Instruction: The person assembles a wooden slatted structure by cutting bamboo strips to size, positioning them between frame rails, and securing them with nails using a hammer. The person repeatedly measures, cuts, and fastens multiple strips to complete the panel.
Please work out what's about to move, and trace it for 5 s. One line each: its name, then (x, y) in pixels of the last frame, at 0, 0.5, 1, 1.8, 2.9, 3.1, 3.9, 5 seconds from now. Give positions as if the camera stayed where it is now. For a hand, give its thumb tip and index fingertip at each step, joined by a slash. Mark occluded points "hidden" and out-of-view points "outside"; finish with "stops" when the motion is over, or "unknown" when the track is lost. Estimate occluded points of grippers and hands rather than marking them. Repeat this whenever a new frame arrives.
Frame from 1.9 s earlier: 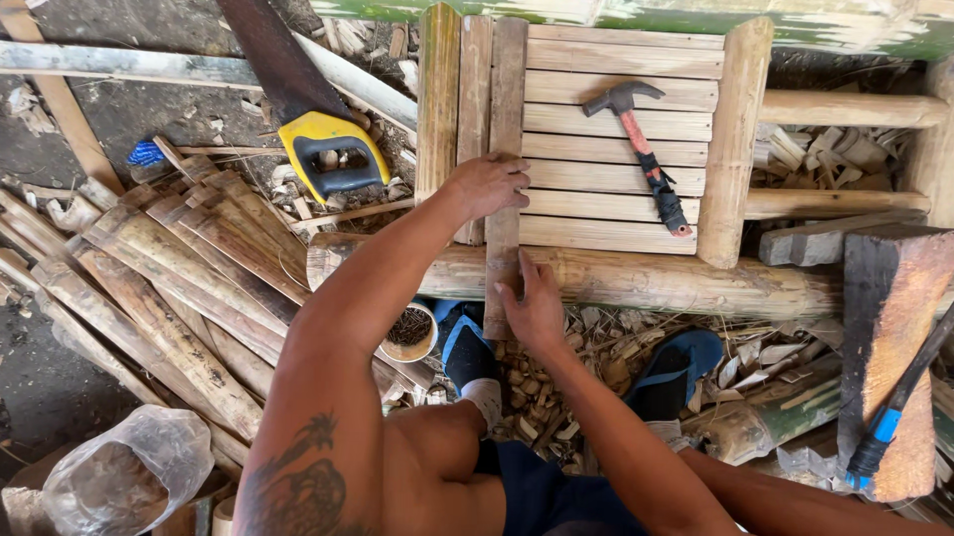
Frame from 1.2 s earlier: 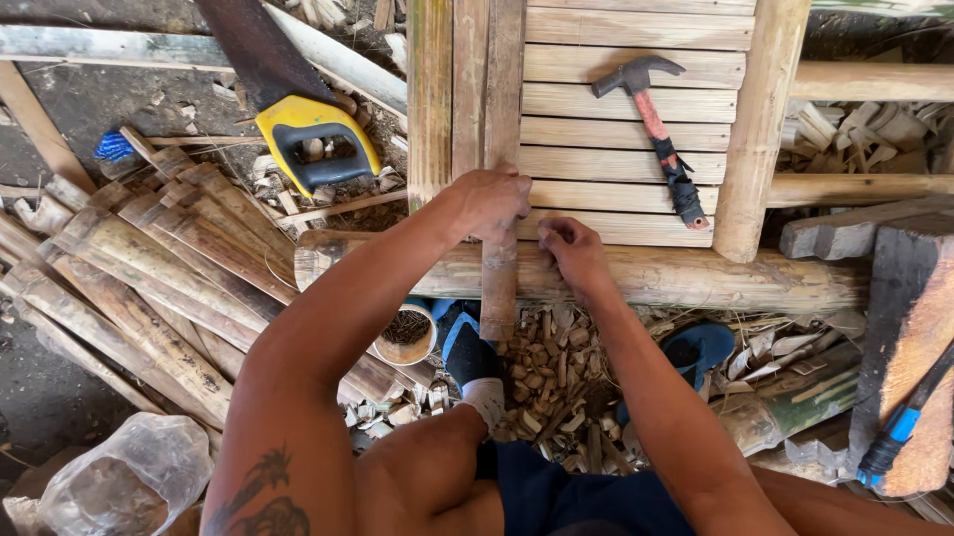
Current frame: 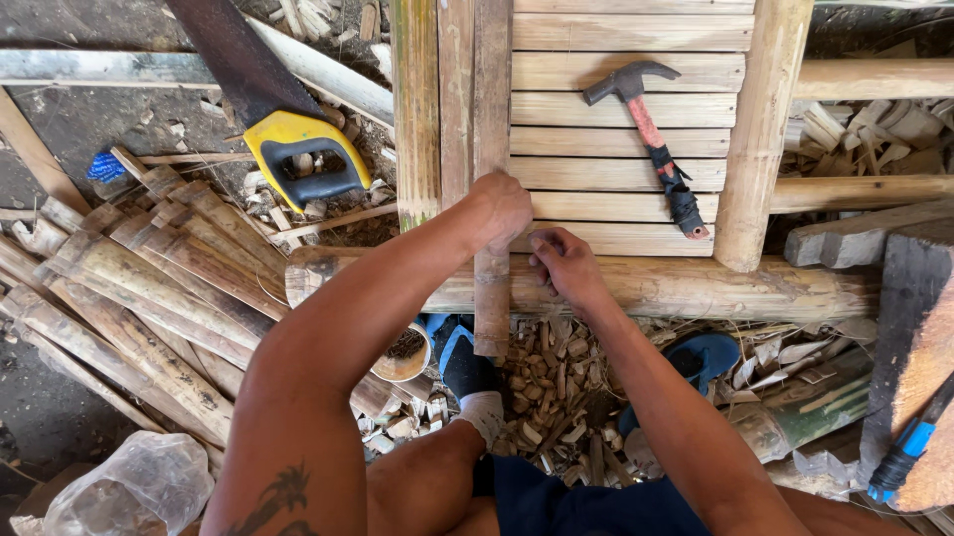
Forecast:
machete with blue handle: (936, 406) (936, 406) (911, 412) (873, 372) (914, 398) outside outside (832, 344)
light brown bamboo strip: (492, 164) (576, 210) (772, 318) (839, 398) (935, 471) outside outside (887, 430)
left hand: (491, 240)/(494, 232) (594, 257)/(577, 235) (811, 317)/(779, 270) (857, 404)/(821, 358) (742, 438)/(733, 416) (781, 430)/(801, 401) (732, 403)/(737, 375) (715, 411)/(709, 397)
right hand: (535, 243)/(530, 241) (803, 236)/(805, 211) (830, 473)/(883, 470) (801, 450)/(834, 445) (852, 458)/(883, 467) (942, 492)/outside (907, 459)/(923, 463) (831, 424)/(848, 432)

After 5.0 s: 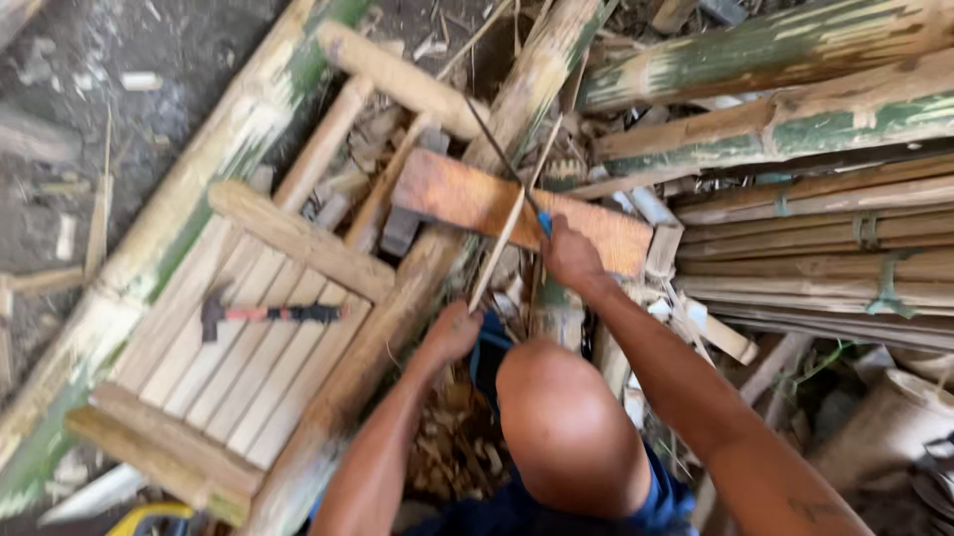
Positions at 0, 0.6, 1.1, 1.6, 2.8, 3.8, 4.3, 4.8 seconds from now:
machete with blue handle: (511, 171) (524, 148) (517, 162) (524, 188) (498, 153) stops
light brown bamboo strip: (517, 208) (513, 202) (495, 239) (351, 211) (154, 388) stops
left hand: (483, 302)/(480, 295) (471, 301)/(475, 294) (477, 300)/(460, 283) (381, 263)/(365, 249) (267, 435)/(201, 413) (267, 518)/(270, 514) (332, 510)/(338, 510) (313, 533)/(315, 526)
right hand: (539, 221)/(555, 210) (548, 218)/(563, 207) (545, 234)/(560, 224) (436, 196)/(429, 174) (221, 394)/(208, 365) (232, 462)/(226, 454) (267, 472)/(262, 459) (276, 463)/(273, 452)

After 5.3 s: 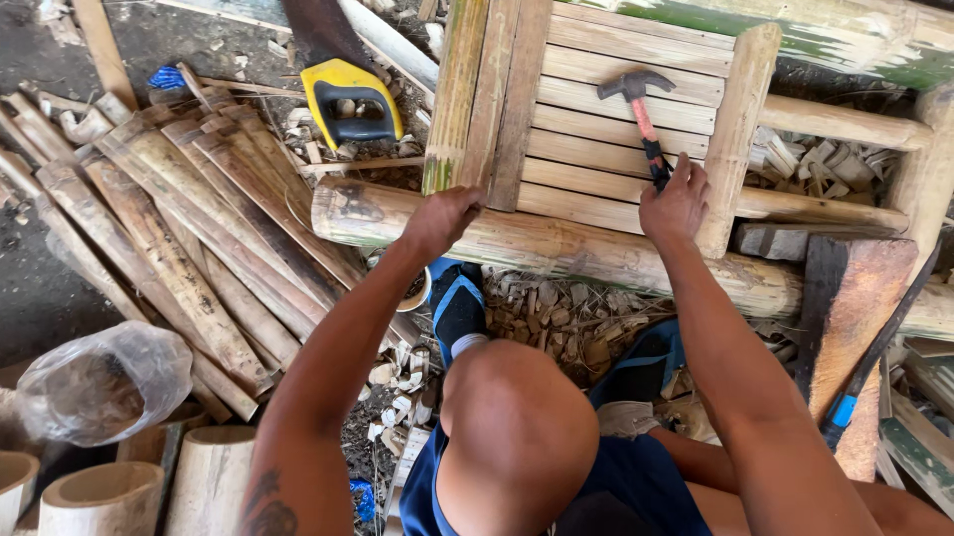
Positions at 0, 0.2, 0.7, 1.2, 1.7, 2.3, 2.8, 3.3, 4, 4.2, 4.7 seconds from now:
claw hammer with taped handle: (648, 136) (640, 144) (565, 228) (555, 221) (555, 223) (579, 196) (557, 219) (565, 196) (564, 198) (552, 230) (548, 221)
left hand: (480, 209)/(482, 204) (502, 200)/(504, 195) (503, 212)/(505, 198) (504, 210)/(505, 201) (503, 212)/(501, 206) (501, 195)/(513, 171) (500, 193)/(514, 172) (500, 194)/(512, 170) (478, 202)/(513, 164) (480, 195)/(514, 161) (480, 195)/(489, 184)
right hand: (651, 189)/(685, 153) (635, 197)/(655, 171) (577, 262)/(582, 219) (569, 255)/(565, 207) (568, 261)/(566, 213) (585, 245)/(589, 196) (570, 252)/(568, 200) (575, 246)/(578, 201) (574, 247)/(576, 200) (567, 263)/(559, 218) (562, 260)/(561, 212)

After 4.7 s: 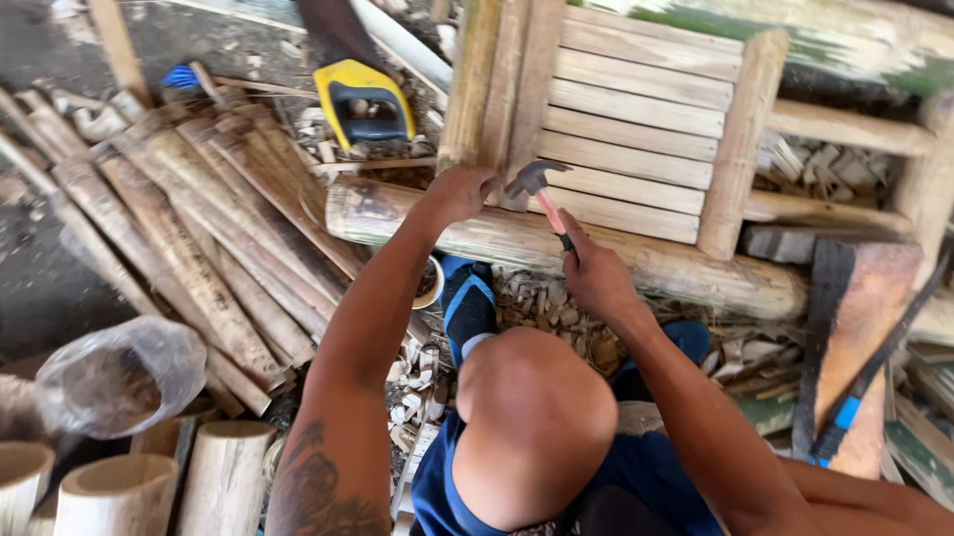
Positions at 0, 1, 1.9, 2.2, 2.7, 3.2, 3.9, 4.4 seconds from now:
claw hammer with taped handle: (555, 217) (542, 253) (569, 220) (589, 145) (536, 173) (477, 244) (568, 105) (599, 25)
left hand: (486, 192)/(496, 182) (420, 280)/(417, 283) (451, 190)/(448, 190) (505, 52)/(514, 42) (434, 159)/(436, 150) (413, 281)/(411, 286) (500, 65)/(498, 57) (527, 13)/(521, 8)
right hand: (567, 256)/(567, 209) (547, 288)/(552, 258) (575, 254)/(582, 236) (593, 168)/(596, 154) (533, 197)/(539, 187) (482, 267)/(488, 248) (564, 132)/(572, 113) (602, 38)/(605, 28)

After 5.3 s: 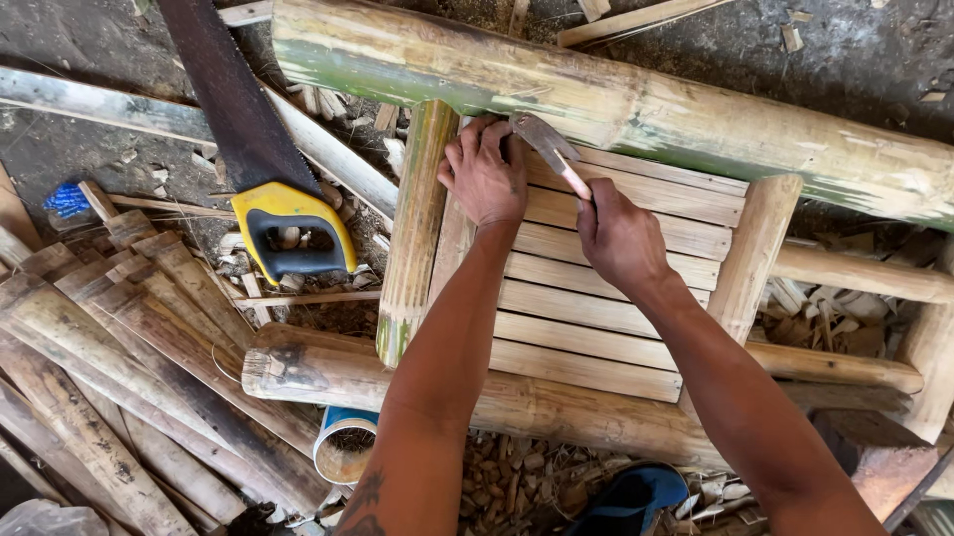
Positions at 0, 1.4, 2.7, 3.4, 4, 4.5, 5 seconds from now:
claw hammer with taped handle: (578, 185) (593, 204) (570, 200) (574, 184) (630, 210) (681, 247) (681, 247)
left hand: (512, 133)/(507, 124) (509, 200)/(493, 163) (506, 208)/(491, 167) (504, 209)/(485, 162) (494, 192)/(481, 157) (337, 342)/(340, 325) (252, 504)/(184, 511)
right hand: (579, 200)/(590, 192) (602, 222)/(606, 197) (571, 216)/(565, 187) (577, 202)/(576, 175) (636, 246)/(649, 222) (528, 393)/(524, 373) outside

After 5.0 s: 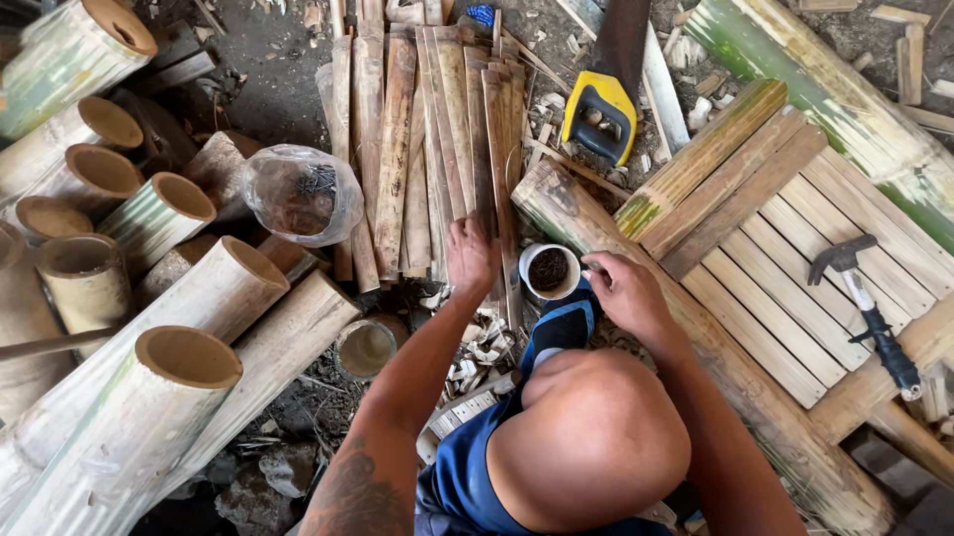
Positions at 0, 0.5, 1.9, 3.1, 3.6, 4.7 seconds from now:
dark-streaked bamboo strip: (480, 156) (477, 153) (778, 248) (802, 233) (796, 239) (874, 483)
left hand: (496, 235)/(466, 206) (492, 223)/(481, 211) (760, 244)/(787, 256) (739, 285)/(749, 276) (735, 285)/(743, 278) outside/(878, 505)
right hand: (589, 275)/(586, 258) (596, 280)/(595, 264) (712, 308)/(759, 292) (780, 296)/(768, 298) (776, 296)/(764, 298) outside

